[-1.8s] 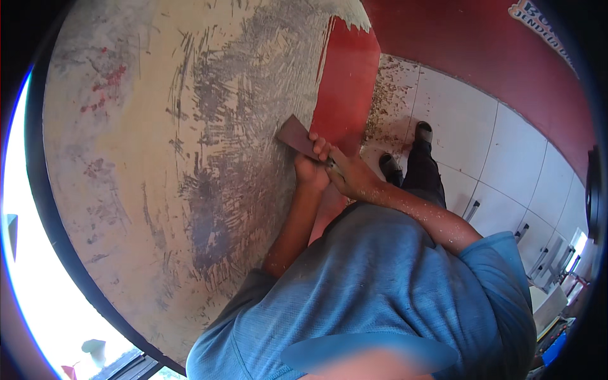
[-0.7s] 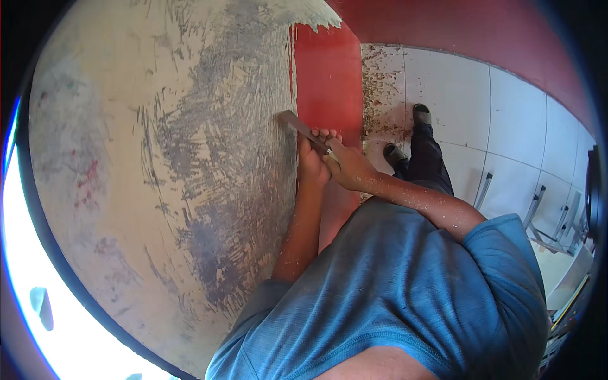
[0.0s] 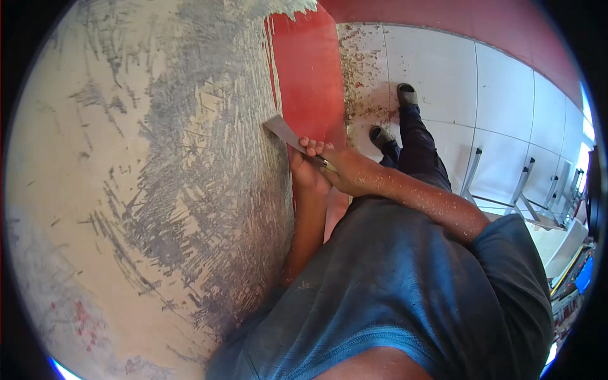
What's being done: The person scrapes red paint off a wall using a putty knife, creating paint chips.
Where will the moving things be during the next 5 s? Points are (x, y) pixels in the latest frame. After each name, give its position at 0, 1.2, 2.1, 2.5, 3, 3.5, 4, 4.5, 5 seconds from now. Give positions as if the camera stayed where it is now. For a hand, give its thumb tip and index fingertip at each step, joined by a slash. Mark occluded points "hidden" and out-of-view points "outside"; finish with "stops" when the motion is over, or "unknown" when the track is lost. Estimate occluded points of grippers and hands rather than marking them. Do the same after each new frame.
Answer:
metal putty knife: (298, 145) (305, 137) (307, 136) (304, 133) (304, 116) (301, 94) (286, 71) (283, 64) (283, 50)
left hand: (299, 141)/(303, 144) (297, 133)/(307, 134) (298, 135)/(310, 136) (293, 127)/(306, 128) (298, 111)/(306, 112) (296, 91)/(305, 92) (286, 69)/(295, 71) (280, 61)/(289, 62) (277, 45)/(286, 46)
right hand: (327, 169)/(322, 155) (331, 158)/(329, 144) (334, 161)/(332, 147) (331, 151)/(328, 138) (327, 131)/(323, 119) (329, 116)/(324, 106) (320, 94)/(311, 83) (318, 85)/(312, 78) (316, 68)/(311, 63)

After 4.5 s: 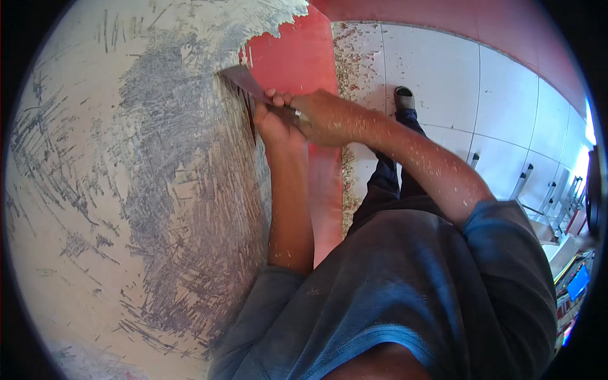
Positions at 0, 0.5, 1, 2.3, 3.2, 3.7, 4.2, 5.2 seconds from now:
metal putty knife: (265, 99) (264, 84) (280, 58) (278, 168) (277, 156) (282, 146) (274, 121) (268, 108)
left hand: (262, 94)/(272, 97) (258, 76)/(267, 79) (272, 53)/(291, 58) (275, 158)/(282, 163) (271, 148)/(281, 152) (278, 138)/(284, 141) (270, 118)/(280, 121) (263, 100)/(269, 102)
right hand: (304, 123)/(297, 113) (301, 105)/(296, 96) (309, 81)/(307, 72) (321, 188)/(307, 173) (316, 176)/(301, 160) (317, 164)/(301, 147) (310, 147)/(295, 131) (309, 128)/(295, 113)

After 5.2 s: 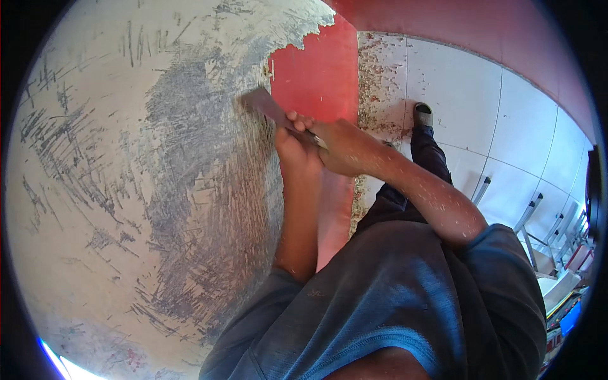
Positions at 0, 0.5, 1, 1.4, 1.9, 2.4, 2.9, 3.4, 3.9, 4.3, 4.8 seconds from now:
metal putty knife: (286, 122) (292, 115) (368, 98) (485, 198) (440, 225) (485, 237) (509, 195) (346, 183) (293, 165) (299, 171) (296, 171)
left hand: (282, 112)/(288, 116) (290, 108)/(297, 108) (362, 103)/(366, 109) (363, 206)/(360, 208) (406, 198)/(422, 193) (451, 219)/(453, 209) (389, 192)/(388, 180) (319, 166)/(346, 157) (292, 160)/(293, 159) stops
right hand: (324, 145)/(312, 129) (327, 136)/(319, 124) (384, 129)/(378, 124) (475, 200)/(478, 196) (454, 249)/(451, 243) (494, 250)/(486, 250) (500, 213)/(498, 203) (363, 213)/(363, 195) (327, 190)/(320, 178) (335, 192)/(329, 182) (339, 191)/(332, 181)

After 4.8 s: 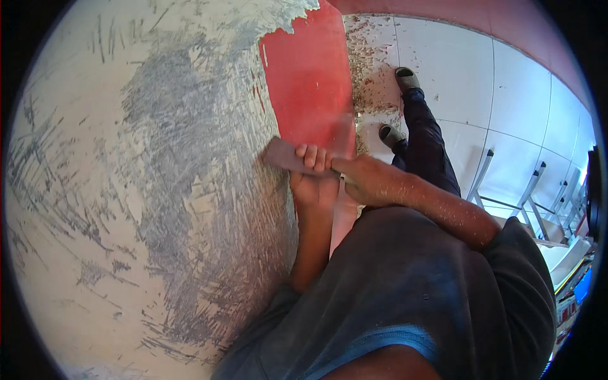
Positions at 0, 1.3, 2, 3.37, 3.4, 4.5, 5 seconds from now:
metal putty knife: (302, 162) (303, 165) (303, 166) (295, 161) (296, 164) (300, 144) (297, 133)
left hand: (298, 155)/(298, 152) (295, 156)/(296, 153) (294, 158)/(297, 155) (287, 156)/(291, 152) (289, 156)/(293, 152) (288, 134)/(293, 132) (286, 123)/(291, 119)
right hand: (351, 180)/(343, 170) (347, 182)/(340, 172) (344, 186)/(336, 174) (335, 187)/(330, 175) (337, 188)/(332, 176) (344, 164)/(337, 152) (341, 150)/(333, 138)

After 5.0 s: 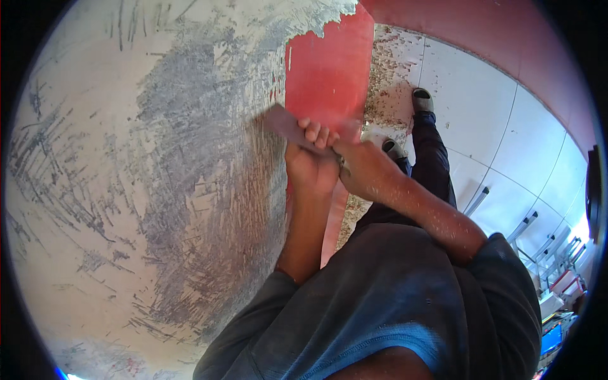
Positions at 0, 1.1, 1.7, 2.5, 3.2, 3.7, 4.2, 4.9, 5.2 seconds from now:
metal putty knife: (304, 140) (294, 111) (300, 94) (291, 148) (297, 138) (290, 127) (299, 135) (296, 130) (308, 133)
left hand: (296, 128)/(301, 126) (290, 104)/(297, 101) (291, 84)/(301, 84) (286, 141)/(290, 153) (292, 132)/(298, 142) (283, 121)/(290, 134) (291, 119)/(298, 132) (282, 108)/(293, 123) (296, 116)/(310, 131)
right hand: (342, 165)/(338, 151) (338, 152)/(333, 138) (336, 134)/(332, 124) (332, 191)/(319, 173) (345, 186)/(332, 172) (343, 175)/(332, 163) (347, 171)/(336, 159) (343, 165)/(334, 153) (355, 172)/(346, 160)

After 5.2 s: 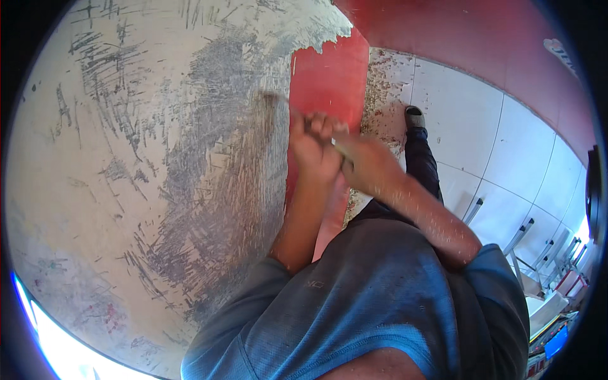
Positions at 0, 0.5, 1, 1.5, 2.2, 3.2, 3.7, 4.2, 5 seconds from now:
metal putty knife: (306, 125) (293, 152) (292, 143) (286, 112) (299, 131) (300, 92) (297, 97) (303, 93) (488, 224)
left hand: (297, 112)/(308, 123) (284, 137)/(291, 147) (281, 130)/(288, 139) (278, 104)/(285, 115) (289, 116)/(298, 124) (292, 86)/(301, 93) (285, 89)/(296, 95) (290, 76)/(301, 85) (352, 225)/(350, 224)
right hand: (346, 159)/(338, 149) (331, 182)/(319, 165) (330, 178)/(316, 161) (329, 154)/(317, 143) (335, 163)/(326, 153) (343, 129)/(335, 120) (342, 129)/(332, 119) (340, 122)/(330, 109) (483, 243)/(486, 242)

